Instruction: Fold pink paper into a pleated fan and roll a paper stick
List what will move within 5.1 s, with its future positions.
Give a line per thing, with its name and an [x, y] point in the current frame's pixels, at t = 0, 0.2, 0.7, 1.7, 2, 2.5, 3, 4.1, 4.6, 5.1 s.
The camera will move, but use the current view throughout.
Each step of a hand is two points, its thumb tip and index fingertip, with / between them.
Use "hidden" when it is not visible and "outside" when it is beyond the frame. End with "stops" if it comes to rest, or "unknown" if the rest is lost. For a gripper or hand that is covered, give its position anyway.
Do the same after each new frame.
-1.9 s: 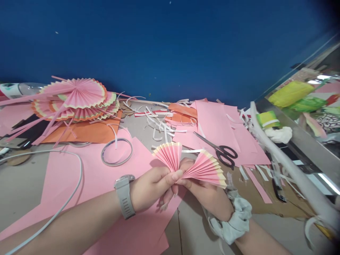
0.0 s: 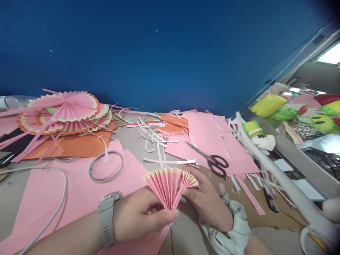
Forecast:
pink pleated paper fan with yellow edge: [170, 186] [170, 186] [168, 188] [168, 184] [170, 171] [166, 164] [169, 171] [162, 179] [162, 181] [161, 176]
left hand: [176, 212]/[164, 221] [177, 217]/[160, 221] [178, 217]/[159, 221] [177, 213]/[158, 223] [173, 189]/[168, 204] [164, 173]/[164, 180] [166, 176]/[163, 185] [156, 177]/[150, 183] [155, 177]/[149, 184] [154, 173]/[151, 181]
right hand: [180, 187]/[176, 173] [178, 187]/[178, 181] [180, 185]/[173, 179] [185, 174]/[185, 177] [190, 170]/[192, 172] [188, 168]/[180, 165] [184, 169]/[180, 172] [179, 179]/[173, 171] [177, 181]/[170, 176] [177, 182]/[170, 177]

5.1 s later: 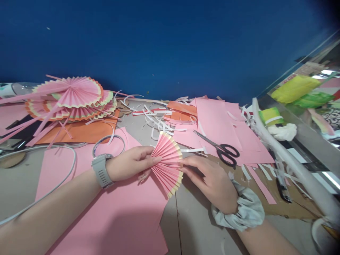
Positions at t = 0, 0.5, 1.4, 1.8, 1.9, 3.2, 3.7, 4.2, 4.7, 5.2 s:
pink pleated paper fan with yellow edge: [168, 163] [169, 162] [168, 162] [168, 165] [168, 165] [166, 171] [163, 171] [165, 177] [163, 180] [163, 180]
left hand: [162, 159]/[158, 167] [165, 162]/[162, 168] [165, 161]/[160, 169] [166, 165]/[161, 175] [166, 165]/[160, 174] [155, 162]/[156, 165] [138, 158]/[148, 163] [150, 208]/[161, 177] [148, 219]/[160, 183] [149, 217]/[158, 177]
right hand: [185, 169]/[177, 164] [185, 170]/[179, 167] [185, 167]/[182, 169] [185, 167]/[182, 168] [184, 168]/[180, 166] [179, 169]/[178, 170] [177, 169]/[177, 172] [176, 173]/[175, 177] [176, 175]/[174, 177] [180, 176]/[175, 178]

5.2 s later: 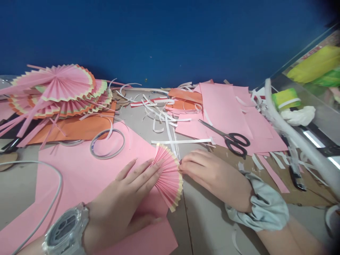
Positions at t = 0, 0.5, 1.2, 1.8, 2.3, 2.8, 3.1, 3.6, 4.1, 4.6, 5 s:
pink pleated paper fan with yellow edge: [168, 175] [169, 177] [160, 181] [154, 178] [153, 180] [153, 180] [151, 178] [152, 178] [153, 179] [162, 180] [164, 180]
left hand: [156, 214]/[163, 172] [153, 211]/[161, 172] [143, 245]/[166, 188] [144, 249]/[164, 186] [146, 253]/[165, 187] [146, 253]/[165, 186] [147, 253]/[163, 187] [148, 248]/[164, 187] [148, 248]/[165, 187] [150, 229]/[161, 178] [147, 199]/[156, 175]
right hand: [187, 170]/[181, 173] [184, 174]/[181, 176] [169, 174]/[168, 178] [159, 178]/[155, 181] [157, 176]/[155, 182] [156, 177]/[153, 180] [152, 178]/[151, 181] [154, 178]/[151, 180] [155, 175]/[154, 180] [173, 172]/[173, 173] [174, 172]/[175, 175]

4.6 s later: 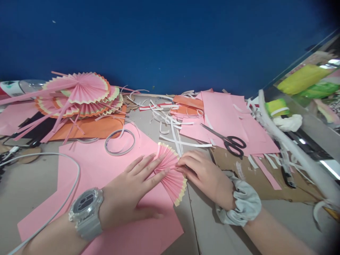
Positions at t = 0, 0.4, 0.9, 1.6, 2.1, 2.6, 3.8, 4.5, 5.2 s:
pink pleated paper fan with yellow edge: [171, 173] [174, 172] [168, 182] [172, 178] [163, 159] stops
thin roll of white double-sided tape: [120, 142] [120, 142] [120, 142] [120, 142] [120, 142] [121, 141] [150, 151] [200, 179] [191, 196]
left hand: [160, 216]/[169, 172] [157, 190]/[165, 170] [152, 177]/[155, 178] [155, 189]/[162, 170] [153, 182]/[159, 156] [133, 152]/[124, 142] [139, 173]/[144, 175] [209, 218]/[213, 216] [205, 219]/[203, 213]
right hand: [179, 168]/[179, 169] [181, 168]/[181, 171] [178, 177]/[174, 181] [178, 172]/[177, 173] [191, 159]/[186, 160] [191, 156]/[189, 155] [197, 167]/[187, 154] [197, 161]/[186, 163] [204, 189]/[198, 184]

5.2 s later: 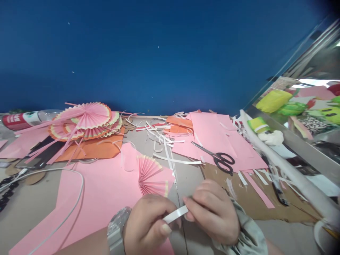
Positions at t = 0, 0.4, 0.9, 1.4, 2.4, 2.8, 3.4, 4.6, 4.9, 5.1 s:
thin roll of white double-sided tape: [176, 214] [179, 209] [186, 207] [175, 203] [182, 208] [170, 192] stops
left hand: [177, 232]/[184, 230] [181, 231]/[187, 211] [187, 239]/[192, 221] [176, 224]/[186, 216] [180, 218]/[182, 226] [180, 217]/[182, 218] [181, 216]/[182, 216] stops
right hand: [187, 207]/[181, 202] [196, 188]/[186, 190] [206, 190]/[195, 197] [182, 191]/[175, 183] [192, 220]/[176, 188] [186, 212]/[182, 205] [183, 210]/[177, 203] [184, 208]/[179, 206] [184, 209]/[183, 211] [185, 208]/[182, 211]

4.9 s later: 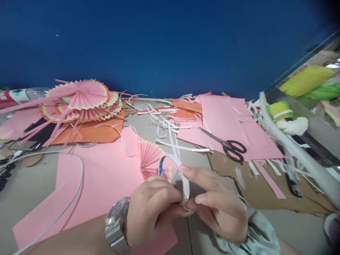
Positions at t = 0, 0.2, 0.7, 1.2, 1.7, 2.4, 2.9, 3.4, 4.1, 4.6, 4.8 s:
pink pleated paper fan with yellow edge: [152, 161] [152, 161] [152, 161] [152, 161] [152, 161] [152, 161] [152, 161] [140, 155] [159, 181] stops
thin roll of white double-sided tape: [174, 179] [174, 180] [182, 176] [174, 170] [185, 166] [188, 157] [197, 154] stops
short strip of white tape: hidden hidden hidden hidden hidden [167, 164] [170, 164] [180, 161] [180, 157] [186, 157] [187, 152]
left hand: [188, 207]/[189, 205] [188, 206]/[189, 204] [182, 202]/[188, 201] [182, 195]/[173, 184] [161, 171]/[165, 176] [162, 171]/[165, 179] [156, 161]/[156, 170] [147, 180]/[146, 159] [154, 174]/[151, 169] [152, 166]/[148, 170] [154, 177]/[156, 165]
right hand: [192, 200]/[192, 203] [193, 199]/[190, 202] [215, 204]/[209, 196] [181, 194]/[175, 193] [191, 188]/[185, 186] [188, 175]/[184, 172] [187, 166]/[180, 167] [189, 162]/[181, 158] [189, 161]/[183, 156] [195, 164]/[187, 161] [199, 162]/[190, 161]

